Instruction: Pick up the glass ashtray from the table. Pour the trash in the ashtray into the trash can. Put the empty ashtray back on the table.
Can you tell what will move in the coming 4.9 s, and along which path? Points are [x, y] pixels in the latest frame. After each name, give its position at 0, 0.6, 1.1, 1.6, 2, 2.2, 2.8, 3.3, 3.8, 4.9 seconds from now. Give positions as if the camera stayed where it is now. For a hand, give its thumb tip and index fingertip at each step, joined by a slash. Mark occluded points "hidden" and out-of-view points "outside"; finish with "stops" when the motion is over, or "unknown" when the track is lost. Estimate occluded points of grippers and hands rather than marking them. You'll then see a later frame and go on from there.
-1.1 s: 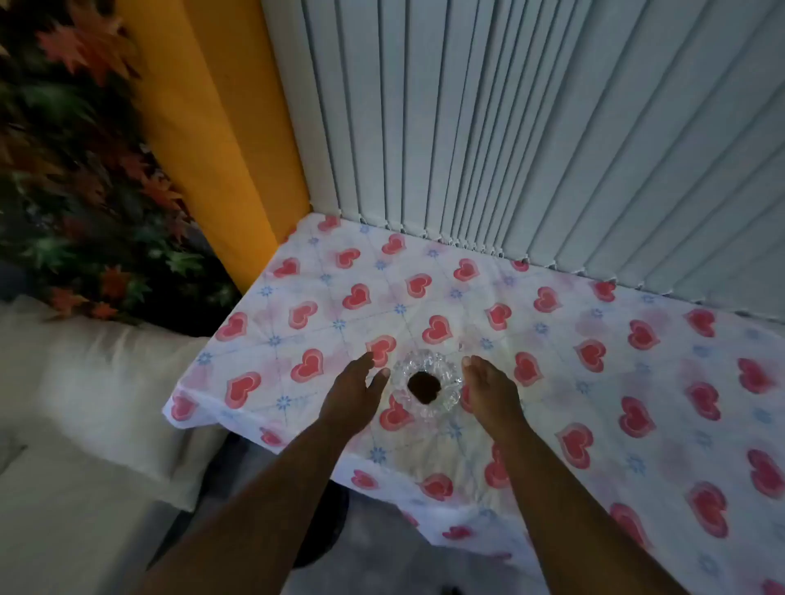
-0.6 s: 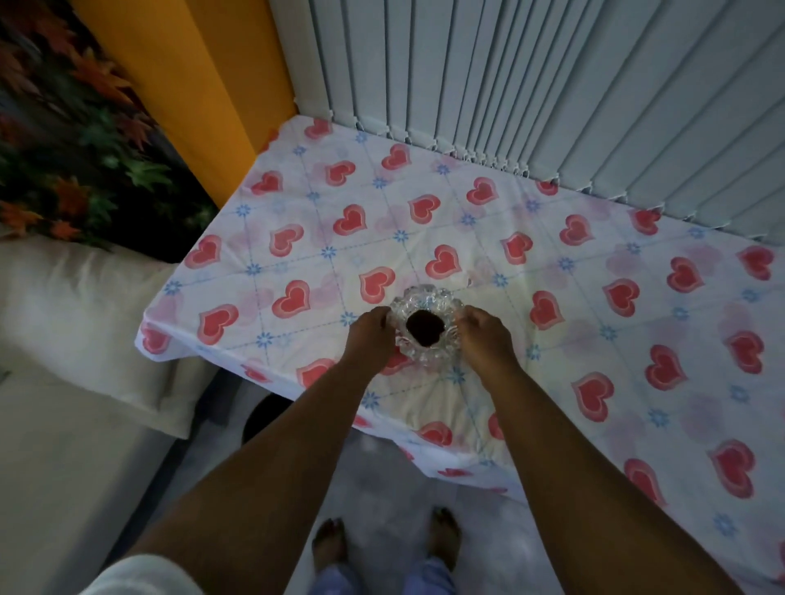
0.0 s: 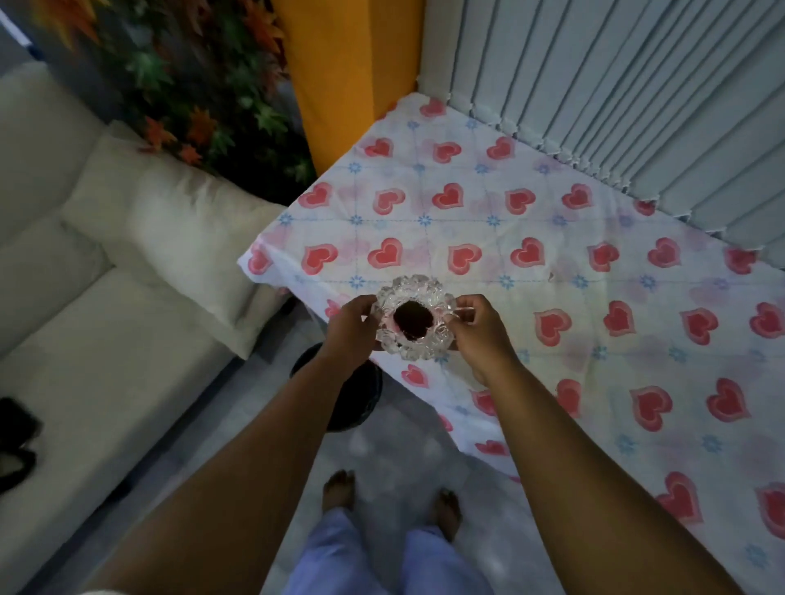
glass ashtray: [415, 318] [292, 390] [324, 382] [324, 372] [318, 391] [319, 384] [332, 367] [333, 363] [307, 376] [552, 294]
left hand: [379, 309]/[381, 304] [259, 385]/[267, 378] [299, 381]/[300, 371] [294, 383]/[290, 369] [296, 374]/[293, 360] [297, 372]/[294, 359] [294, 372]/[291, 360] [309, 356]/[315, 349] [269, 374]/[281, 360] [537, 263]/[546, 259]
right hand: [447, 314]/[453, 302] [315, 393]/[316, 377] [336, 387]/[335, 368] [342, 367]/[333, 360] [328, 381]/[320, 377] [329, 377]/[322, 372] [345, 367]/[340, 353] [345, 352]/[344, 343] [325, 364]/[324, 349] [580, 282]/[580, 277]

